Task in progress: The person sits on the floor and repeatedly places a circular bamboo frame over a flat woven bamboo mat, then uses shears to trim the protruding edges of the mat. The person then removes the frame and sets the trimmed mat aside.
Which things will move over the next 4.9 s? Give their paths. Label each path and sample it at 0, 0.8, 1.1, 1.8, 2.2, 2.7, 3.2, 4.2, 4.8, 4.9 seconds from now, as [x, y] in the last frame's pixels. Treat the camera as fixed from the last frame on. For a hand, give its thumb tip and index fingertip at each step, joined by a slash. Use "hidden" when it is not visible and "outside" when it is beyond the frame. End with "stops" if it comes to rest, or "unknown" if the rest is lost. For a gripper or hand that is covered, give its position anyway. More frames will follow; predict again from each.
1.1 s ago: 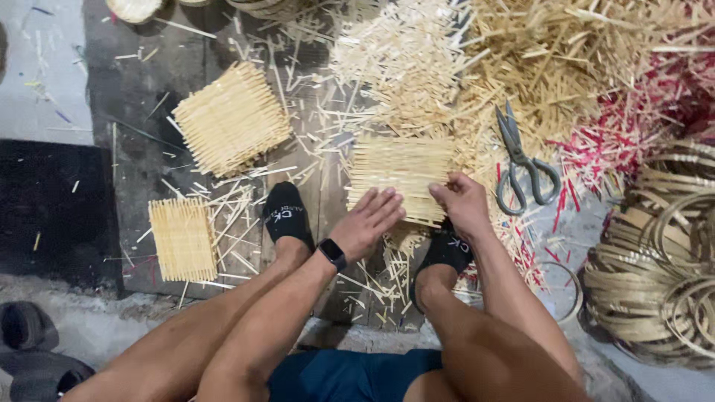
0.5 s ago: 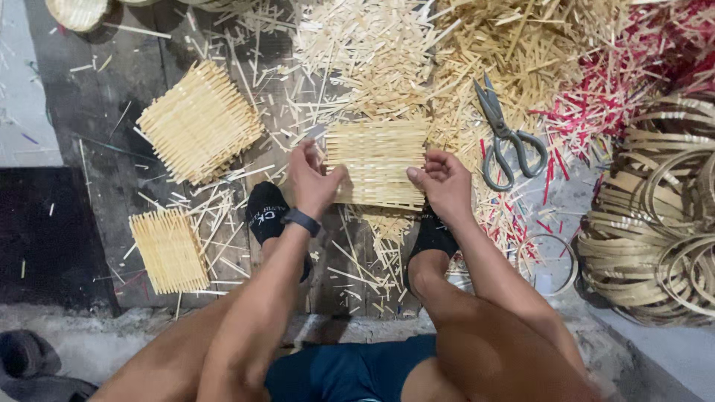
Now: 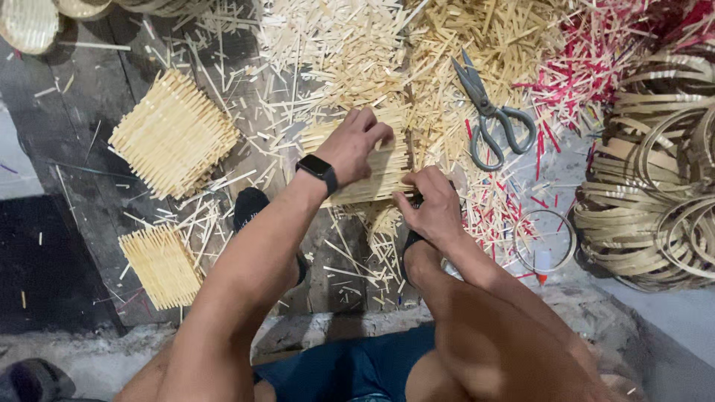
woven bamboo mat: [357, 160] [355, 169] [355, 168] [363, 158] [364, 158] [355, 163] [342, 175] [363, 165] stops
circular bamboo frame: [544, 241] [544, 241] [544, 241] [544, 241] [544, 241] [544, 241] [544, 241] [461, 283] [428, 277] [424, 267]
left hand: [364, 168]/[387, 137] [365, 174]/[389, 129] [367, 172]/[388, 126] [330, 168]/[319, 157] [360, 195]/[353, 193] [353, 204]/[353, 200] [343, 220]/[344, 221] [392, 220]/[411, 216] [335, 142]/[374, 214] [336, 135]/[372, 205]
right hand: [396, 194]/[406, 180] [393, 195]/[404, 181] [394, 194]/[402, 179] [397, 161]/[407, 157] [398, 160]/[409, 158] [388, 167]/[400, 163] [442, 197]/[451, 188] [454, 265]/[473, 242] [386, 254]/[400, 238] [388, 240]/[397, 229]

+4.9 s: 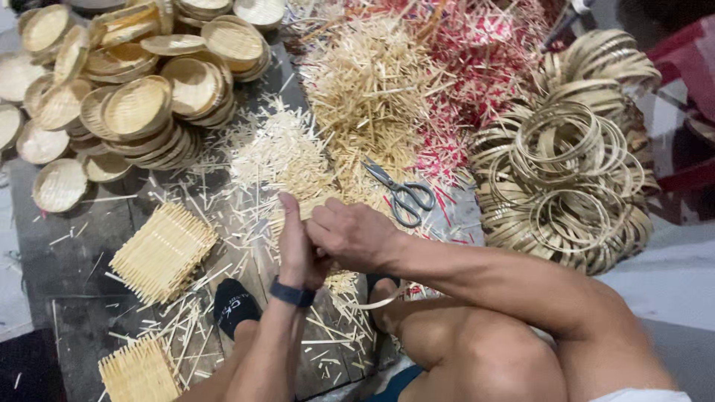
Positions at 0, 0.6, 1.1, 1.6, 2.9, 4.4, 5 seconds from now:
circular bamboo frame: [355, 271] [285, 233] [285, 240] [264, 248] [309, 219] [316, 233] [320, 237]
left hand: [279, 197]/[310, 237] [239, 208]/[254, 217] [237, 215]/[250, 227] [210, 223]/[222, 238] [242, 214]/[266, 228] [264, 208]/[271, 224] [290, 242]/[286, 239]
right hand: [320, 248]/[321, 235] [472, 298]/[485, 289] [491, 289]/[500, 275] outside [566, 268]/[554, 243] [337, 206]/[335, 208] [342, 223]/[344, 216]

